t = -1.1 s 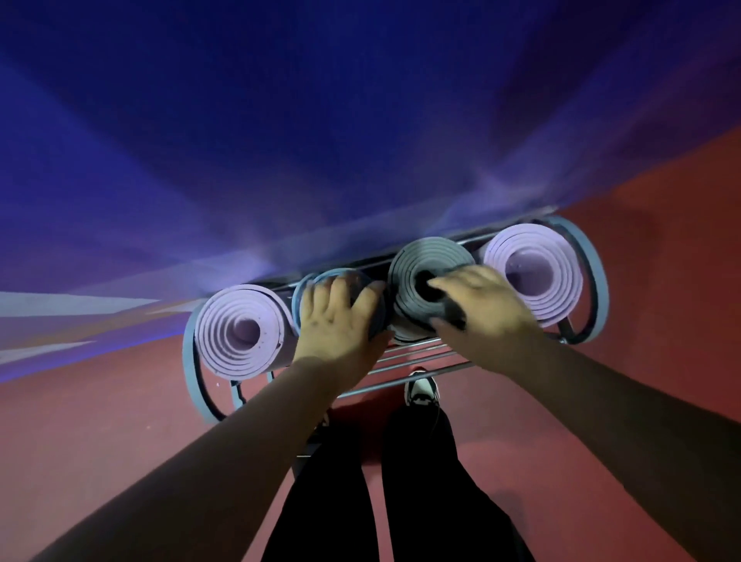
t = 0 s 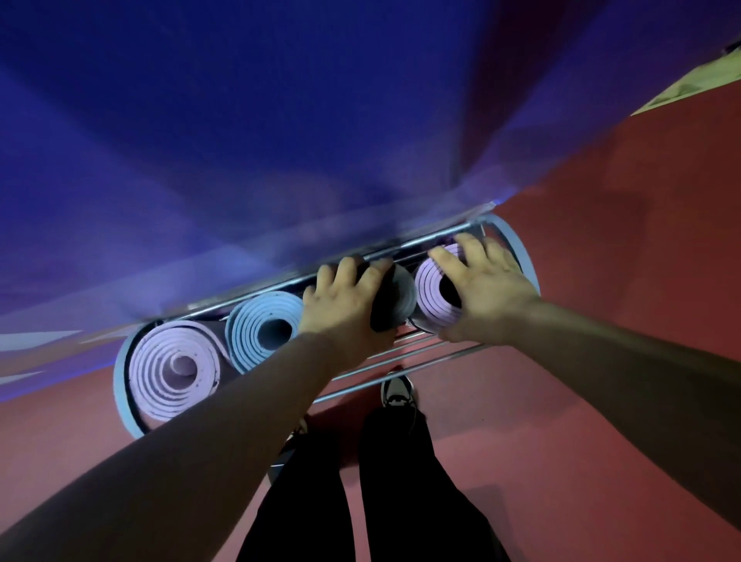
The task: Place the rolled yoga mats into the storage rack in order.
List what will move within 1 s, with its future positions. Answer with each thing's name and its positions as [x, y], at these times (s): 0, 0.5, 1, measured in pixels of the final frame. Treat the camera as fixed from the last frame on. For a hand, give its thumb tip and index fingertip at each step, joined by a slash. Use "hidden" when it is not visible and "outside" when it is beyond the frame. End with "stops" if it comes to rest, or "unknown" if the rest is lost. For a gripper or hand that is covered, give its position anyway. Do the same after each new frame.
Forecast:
rolled lavender yoga mat: [456, 286] [447, 269] [442, 268]
left hand: [397, 332]/[384, 257] [395, 331]/[377, 246] [374, 335]/[347, 255]
right hand: [428, 333]/[431, 249] [421, 314]/[426, 231] [405, 320]/[412, 227]

